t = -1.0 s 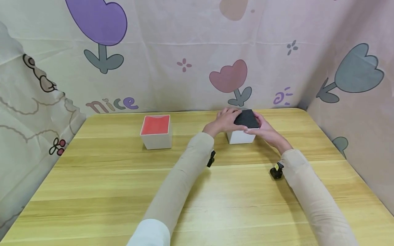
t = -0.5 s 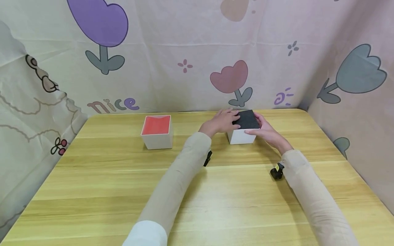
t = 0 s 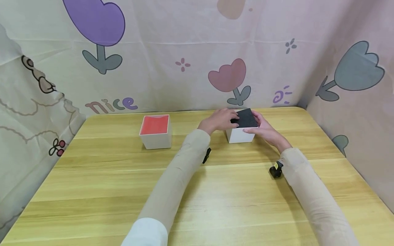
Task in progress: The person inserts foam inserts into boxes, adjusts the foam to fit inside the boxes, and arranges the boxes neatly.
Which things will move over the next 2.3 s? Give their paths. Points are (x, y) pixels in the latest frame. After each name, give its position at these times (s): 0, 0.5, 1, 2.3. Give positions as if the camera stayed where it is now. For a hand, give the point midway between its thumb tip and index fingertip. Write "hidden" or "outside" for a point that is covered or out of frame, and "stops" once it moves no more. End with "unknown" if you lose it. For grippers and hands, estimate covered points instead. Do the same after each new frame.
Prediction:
left hand: (236, 122) (253, 129) (251, 131) (251, 122)

